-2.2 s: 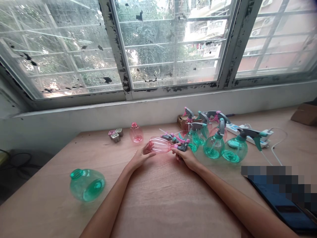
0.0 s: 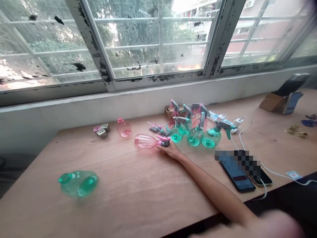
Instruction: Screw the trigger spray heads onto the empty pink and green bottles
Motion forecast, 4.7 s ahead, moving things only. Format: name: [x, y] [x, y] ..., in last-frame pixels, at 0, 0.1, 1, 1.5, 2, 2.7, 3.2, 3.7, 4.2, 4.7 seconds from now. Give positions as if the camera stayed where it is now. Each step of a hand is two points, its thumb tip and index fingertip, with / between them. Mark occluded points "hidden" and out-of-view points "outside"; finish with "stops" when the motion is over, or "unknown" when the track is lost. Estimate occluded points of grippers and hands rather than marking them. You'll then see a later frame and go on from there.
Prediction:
pink spray bottle with trigger head: [150, 141] [150, 141] [150, 142] [150, 143] [152, 140] [152, 140] [154, 141] [153, 143] [151, 180] [151, 183]

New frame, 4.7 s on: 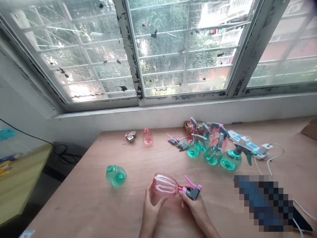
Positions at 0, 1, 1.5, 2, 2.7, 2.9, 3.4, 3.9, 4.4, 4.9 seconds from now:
pink spray bottle with trigger head: [170, 186] [170, 195] [171, 195] [171, 196] [173, 200] [174, 199] [176, 200] [172, 201] [174, 198] [173, 203]
left hand: [165, 196]/[154, 181] [165, 208]/[153, 190] [161, 206]/[154, 188] [163, 207]/[156, 191] [163, 208]/[158, 193] [165, 209]/[158, 192] [167, 211]/[159, 193] [163, 206]/[157, 195] [166, 207]/[157, 191] [167, 217]/[157, 196]
right hand: [180, 191]/[181, 189] [181, 202]/[182, 196] [182, 206]/[181, 198] [182, 205]/[182, 199] [185, 210]/[184, 200] [187, 208]/[187, 199] [188, 210]/[188, 201] [185, 210]/[186, 201] [185, 208]/[185, 199] [185, 208]/[186, 207]

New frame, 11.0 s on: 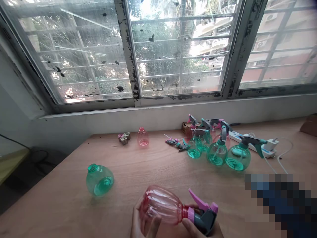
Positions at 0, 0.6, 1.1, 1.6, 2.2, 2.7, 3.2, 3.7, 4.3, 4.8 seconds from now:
pink spray bottle with trigger head: hidden [169, 209] [166, 208] [172, 200] [173, 197] [173, 198] [173, 199] [172, 197] [174, 196] [170, 198]

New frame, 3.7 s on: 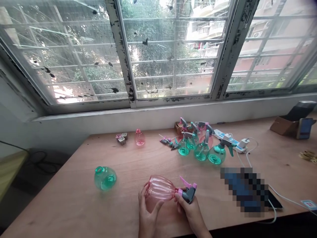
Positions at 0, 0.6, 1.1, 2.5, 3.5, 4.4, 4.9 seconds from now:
pink spray bottle with trigger head: [165, 189] [167, 188] [164, 190] [167, 190] [158, 195] [179, 187] [193, 164]
left hand: [160, 199]/[148, 186] [157, 198]/[148, 186] [153, 196]/[148, 185] [161, 202]/[149, 187] [147, 194]/[142, 187] [168, 192]/[166, 178] [142, 155]/[140, 152]
right hand: [176, 194]/[177, 195] [176, 193]/[177, 197] [175, 195]/[176, 196] [179, 192]/[178, 198] [173, 196]/[168, 198] [192, 178]/[188, 181] [192, 155]/[195, 155]

